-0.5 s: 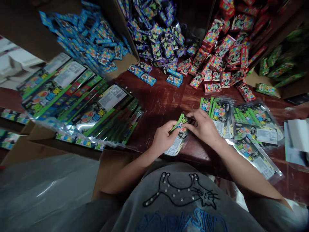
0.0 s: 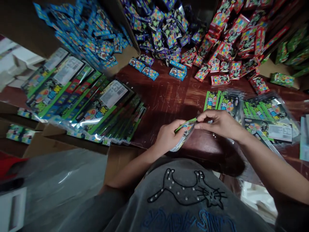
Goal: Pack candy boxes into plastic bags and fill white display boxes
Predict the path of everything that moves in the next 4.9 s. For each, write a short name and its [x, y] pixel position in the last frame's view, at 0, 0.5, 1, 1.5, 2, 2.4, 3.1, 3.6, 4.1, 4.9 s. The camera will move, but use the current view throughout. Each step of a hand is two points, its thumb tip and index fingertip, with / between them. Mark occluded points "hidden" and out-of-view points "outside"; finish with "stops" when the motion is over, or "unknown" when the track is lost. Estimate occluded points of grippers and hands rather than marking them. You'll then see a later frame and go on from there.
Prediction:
clear plastic bag with green-black card: [183, 134] [187, 140] [189, 123] [178, 102] stops
blue candy box: [178, 66] [178, 66] [178, 66] [184, 61] [240, 99] [235, 107] [209, 128] [214, 120] [213, 118] [212, 114]
purple candy box: hidden hidden hidden [168, 55] [216, 104] [222, 111] [231, 123] [226, 125] [231, 126] [228, 127]
red candy box: [259, 85] [259, 85] [259, 85] [259, 85] [259, 85] [259, 85] [259, 85] [259, 85] [256, 83] [251, 103]
left hand: [185, 128]/[188, 123] [192, 141]/[192, 130] [177, 98]/[168, 88] [166, 62]/[164, 54] [214, 108]/[220, 104] [222, 137]/[226, 127] [209, 125]/[215, 117] [216, 131]/[222, 109] [232, 133]/[241, 118] [229, 125]/[226, 119]
right hand: [194, 126]/[198, 124] [203, 130]/[198, 132] [191, 116]/[193, 118] [190, 68]/[189, 63] [237, 108]/[239, 98] [234, 118]/[232, 106] [226, 127]/[229, 115] [239, 117]/[245, 110] [248, 92]/[258, 80] [247, 108]/[250, 95]

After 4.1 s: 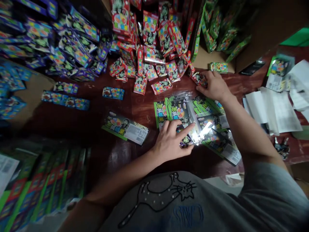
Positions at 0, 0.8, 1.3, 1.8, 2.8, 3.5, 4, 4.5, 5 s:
clear plastic bag with green-black card: [126, 128] [126, 128] [126, 128] [126, 128] [126, 128] [134, 165] [139, 170] [147, 169] [148, 169]
blue candy box: [167, 134] [166, 129] [166, 129] [161, 141] [150, 165] [173, 155] hidden hidden hidden
purple candy box: [184, 139] [184, 138] [180, 139] [181, 141] [159, 161] [179, 164] [177, 168] [175, 172] [171, 165]
red candy box: [199, 79] [195, 108] [184, 117] [184, 117] [169, 163] [178, 169] [186, 174] [184, 175] [182, 176]
green candy box: [219, 67] [219, 67] [219, 67] [207, 86] hidden [186, 150] stops
left hand: [189, 143]/[191, 126] [184, 135]/[182, 127] [176, 137]/[175, 128] [180, 156]/[188, 140] [159, 175]/[150, 147] [145, 171]/[144, 149] [150, 179]/[150, 159] [158, 178]/[160, 160] [158, 179]/[159, 159]
right hand: [196, 90]/[201, 74] [192, 115]/[192, 99] [197, 94]/[197, 76] [212, 87]/[209, 75] [177, 174]/[165, 150] [170, 169]/[170, 153] [169, 190]/[156, 169] [177, 185]/[168, 166] [184, 189]/[175, 163]

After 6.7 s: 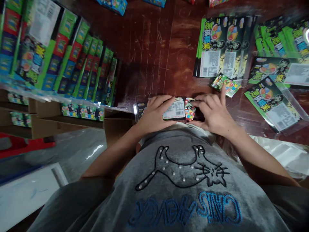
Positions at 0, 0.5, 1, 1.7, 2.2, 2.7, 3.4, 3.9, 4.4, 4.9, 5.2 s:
clear plastic bag with green-black card: [162, 110] [165, 105] [163, 104] [165, 108] [165, 106] [161, 108] [44, 20] [14, 36] stops
clear plastic bag with green-black card: hidden hidden hidden hidden hidden hidden hidden hidden [203, 49] [202, 31] [184, 44]
green candy box: [226, 85] [227, 83] [202, 96] [192, 106] hidden hidden hidden hidden hidden hidden hidden
left hand: [173, 122]/[176, 99] [175, 116]/[191, 97] [177, 117]/[183, 88] [181, 120]/[184, 95] [180, 115]/[179, 91] [140, 114]/[128, 105] [39, 90]/outside [58, 92]/outside [213, 44]/[207, 41] [201, 48]/[208, 48] [189, 66]/[195, 57]
right hand: [191, 120]/[193, 101] [222, 97]/[231, 70] [196, 97]/[205, 84] [192, 108]/[191, 93] [187, 104]/[190, 83] [178, 104]/[185, 96] outside [153, 9]/outside [206, 75]/[216, 56] [215, 28]/[220, 4] [200, 48]/[199, 58]

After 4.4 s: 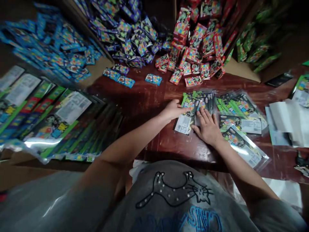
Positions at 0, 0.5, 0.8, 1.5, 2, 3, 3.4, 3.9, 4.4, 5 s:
clear plastic bag with green-black card: [186, 115] [184, 113] [173, 119] [168, 126] [163, 124] [163, 124] [163, 125] [151, 143] [154, 143] [159, 142]
blue candy box: [154, 79] [154, 79] [154, 79] [154, 79] [156, 83] [182, 123] [182, 123] [182, 125] [177, 140] hidden
purple candy box: hidden hidden hidden hidden hidden [198, 131] [198, 130] [191, 130] [185, 141] [181, 142]
left hand: [193, 110]/[189, 107] [185, 117]/[190, 114] [179, 127]/[182, 119] [156, 97]/[149, 86] [159, 87]/[149, 69] [179, 133]/[180, 107] [154, 142]/[171, 135] [162, 150]/[160, 130] [165, 153]/[165, 132] [168, 151]/[171, 131]
right hand: [191, 125]/[196, 112] [192, 108]/[193, 97] [184, 122]/[185, 123] [172, 122]/[176, 123] [139, 57]/[145, 40] [196, 140]/[194, 107] [198, 137]/[196, 114] [183, 137]/[179, 118] [187, 158]/[183, 126] [181, 153]/[178, 133]

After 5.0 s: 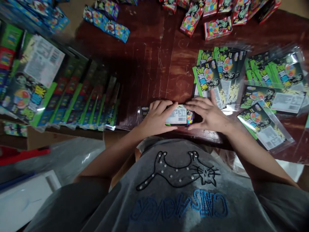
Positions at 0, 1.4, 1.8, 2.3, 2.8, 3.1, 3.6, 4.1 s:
clear plastic bag with green-black card: [164, 115] [166, 111] [166, 111] [166, 111] [167, 111] [165, 118] [167, 122] [168, 123]
red candy box: [218, 28] [216, 21] [212, 113] [209, 122] [209, 122] [204, 116] [191, 126] hidden
green candy box: hidden hidden [233, 111] [222, 127] [219, 127] [214, 123] [198, 128] [197, 126]
left hand: [174, 126]/[178, 103] [207, 42]/[225, 29] [211, 123]/[219, 103] [206, 131]/[219, 106] [176, 125]/[180, 99] [174, 129]/[178, 108] [176, 133]/[184, 113] [176, 133]/[184, 114]

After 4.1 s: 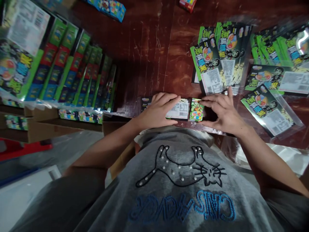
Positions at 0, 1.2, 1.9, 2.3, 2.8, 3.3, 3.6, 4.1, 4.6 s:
clear plastic bag with green-black card: [165, 108] [167, 108] [163, 108] [33, 30] outside stops
clear plastic bag with green-black card: [208, 67] [208, 67] [208, 67] [208, 67] [182, 81] [179, 96] [179, 97] [178, 102] [177, 81]
left hand: [175, 120]/[182, 99] [176, 121]/[184, 98] [178, 120]/[181, 96] [85, 61]/outside [182, 58]/[180, 57] [186, 82]/[188, 81] [185, 84]/[185, 87] [183, 99]/[185, 92] [174, 76]/[174, 78]
right hand: [198, 124]/[200, 103] [195, 125]/[192, 103] [196, 117]/[196, 105] [202, 77]/[218, 64] [191, 87]/[198, 84] [186, 69]/[185, 57] [182, 74]/[185, 66] [183, 93]/[185, 90] [182, 72]/[185, 79]

